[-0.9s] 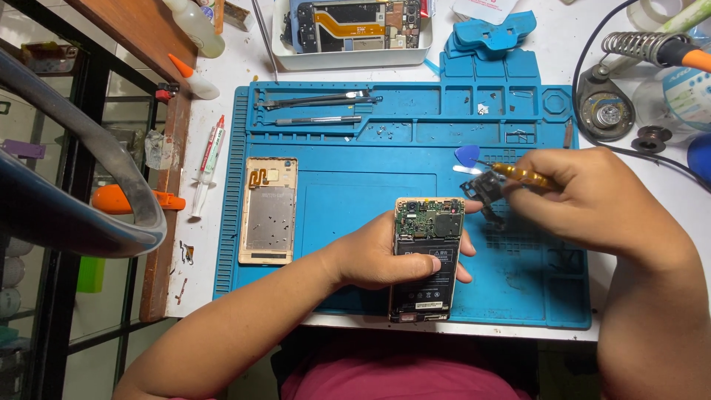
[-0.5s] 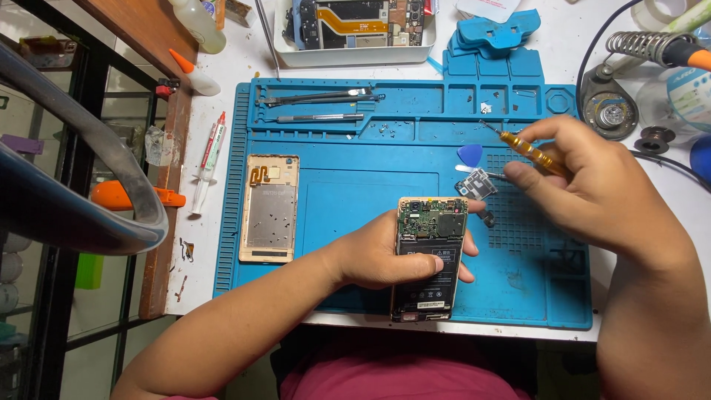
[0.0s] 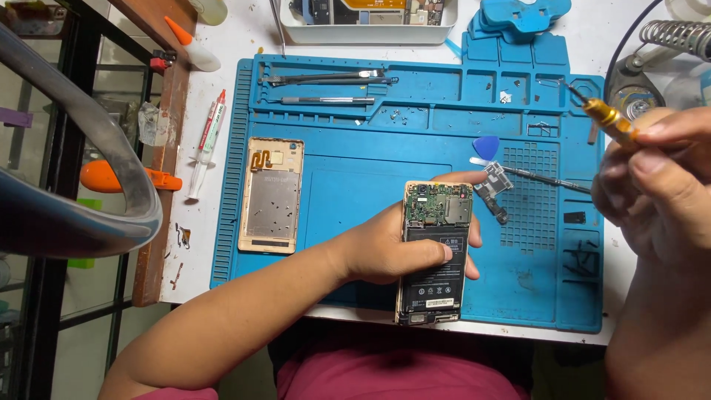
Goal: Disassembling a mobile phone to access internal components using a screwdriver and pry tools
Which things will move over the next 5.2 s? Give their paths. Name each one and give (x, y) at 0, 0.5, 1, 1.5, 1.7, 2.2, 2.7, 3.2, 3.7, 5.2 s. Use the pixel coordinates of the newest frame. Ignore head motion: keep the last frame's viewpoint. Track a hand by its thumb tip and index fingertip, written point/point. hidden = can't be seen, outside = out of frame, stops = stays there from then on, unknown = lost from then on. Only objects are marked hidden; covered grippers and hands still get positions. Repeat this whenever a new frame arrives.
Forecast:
gold precision screwdriver: (628, 133) (576, 193) (557, 203) (557, 202) (558, 203) (562, 206) (563, 207) (562, 212) (583, 199) (532, 169)
left hand: (451, 252)/(483, 178) (452, 255)/(475, 168) (455, 261)/(474, 171) (455, 262)/(476, 171) (458, 263)/(478, 174) (461, 265)/(485, 184) (461, 269)/(488, 187) (465, 271)/(491, 197) (459, 271)/(493, 187) (454, 259)/(484, 177)
right hand: (645, 161)/(647, 138) (572, 197)/(559, 186) (547, 199)/(540, 199) (543, 198)/(540, 196) (545, 200)/(541, 197) (557, 204)/(546, 202) (559, 207)/(548, 204) (552, 210)/(542, 207) (609, 197)/(572, 198) (512, 184)/(554, 183)

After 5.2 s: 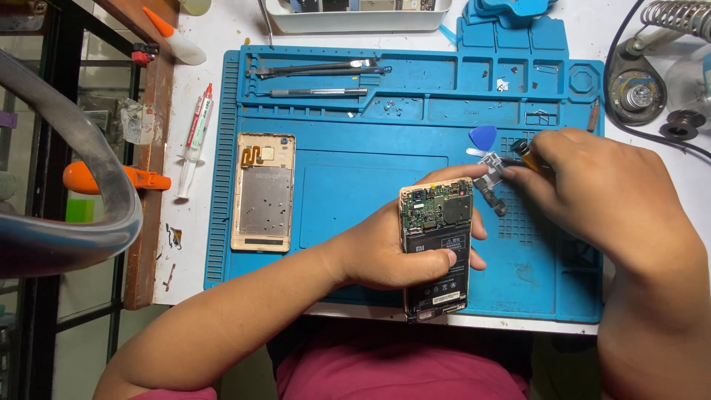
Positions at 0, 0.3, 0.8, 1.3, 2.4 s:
gold precision screwdriver: (532, 161) (520, 169) stops
left hand: (454, 257)/(484, 171) (451, 251)/(481, 167) (442, 251)/(480, 171) stops
right hand: (512, 176)/(555, 174) (485, 210)/(484, 192) (446, 243)/(439, 224) (441, 235)/(440, 224) (451, 234)/(440, 215)

